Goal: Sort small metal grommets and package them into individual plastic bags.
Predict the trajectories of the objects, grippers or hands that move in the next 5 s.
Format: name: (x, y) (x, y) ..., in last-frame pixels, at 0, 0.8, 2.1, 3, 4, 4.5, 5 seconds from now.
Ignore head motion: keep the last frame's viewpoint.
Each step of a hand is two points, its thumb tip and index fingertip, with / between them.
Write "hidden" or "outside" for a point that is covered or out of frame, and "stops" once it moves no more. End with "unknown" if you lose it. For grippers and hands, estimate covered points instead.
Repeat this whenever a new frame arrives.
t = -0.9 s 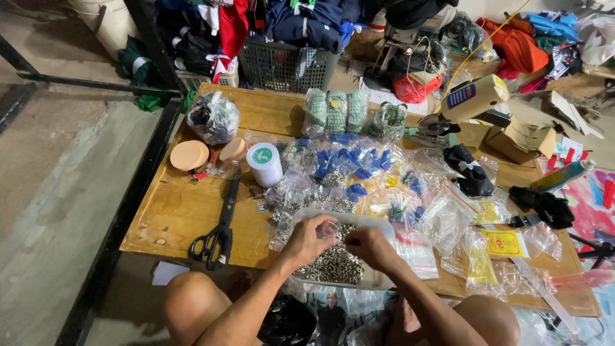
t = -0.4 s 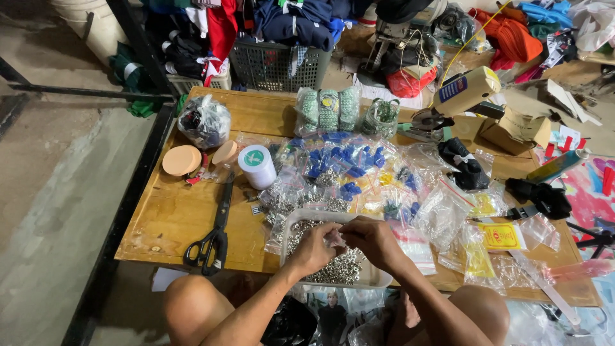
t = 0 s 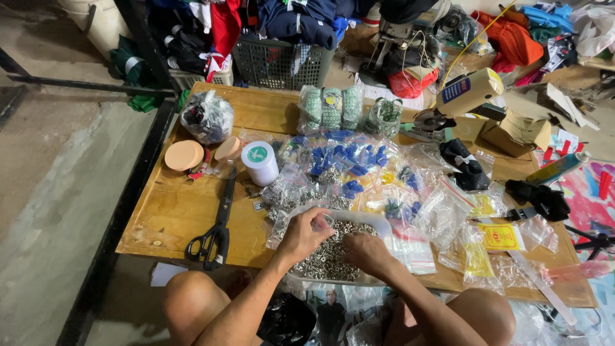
small clear plastic zip bag: (324, 224) (326, 224) (336, 233) (339, 231) (335, 234) (338, 206) (334, 175)
left hand: (332, 232)/(331, 215) (334, 232)/(331, 220) (349, 247)/(347, 229) (343, 228)/(342, 229) (337, 222)/(335, 226) (323, 212)/(324, 208) (323, 214)/(328, 214)
right hand: (340, 259)/(347, 250) (340, 263)/(336, 254) (346, 226)/(342, 222) (342, 230)/(343, 217) (339, 229)/(341, 237) (359, 199)/(353, 196) (386, 211)/(390, 215)

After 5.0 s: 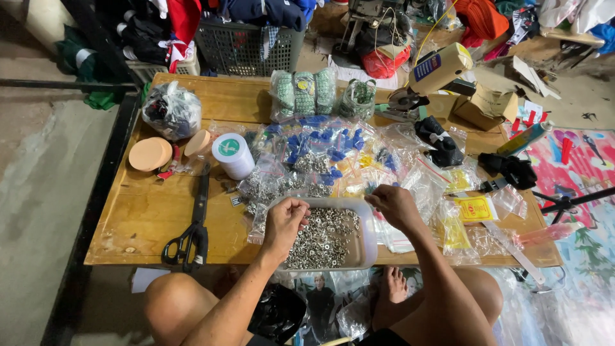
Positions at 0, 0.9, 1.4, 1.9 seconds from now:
left hand: (303, 207)/(308, 207) (298, 246)/(293, 241) (305, 234)/(309, 229) (314, 237)/(315, 236)
right hand: (367, 198)/(371, 201) (346, 255)/(347, 239) (328, 233)/(323, 234) (370, 209)/(362, 205)

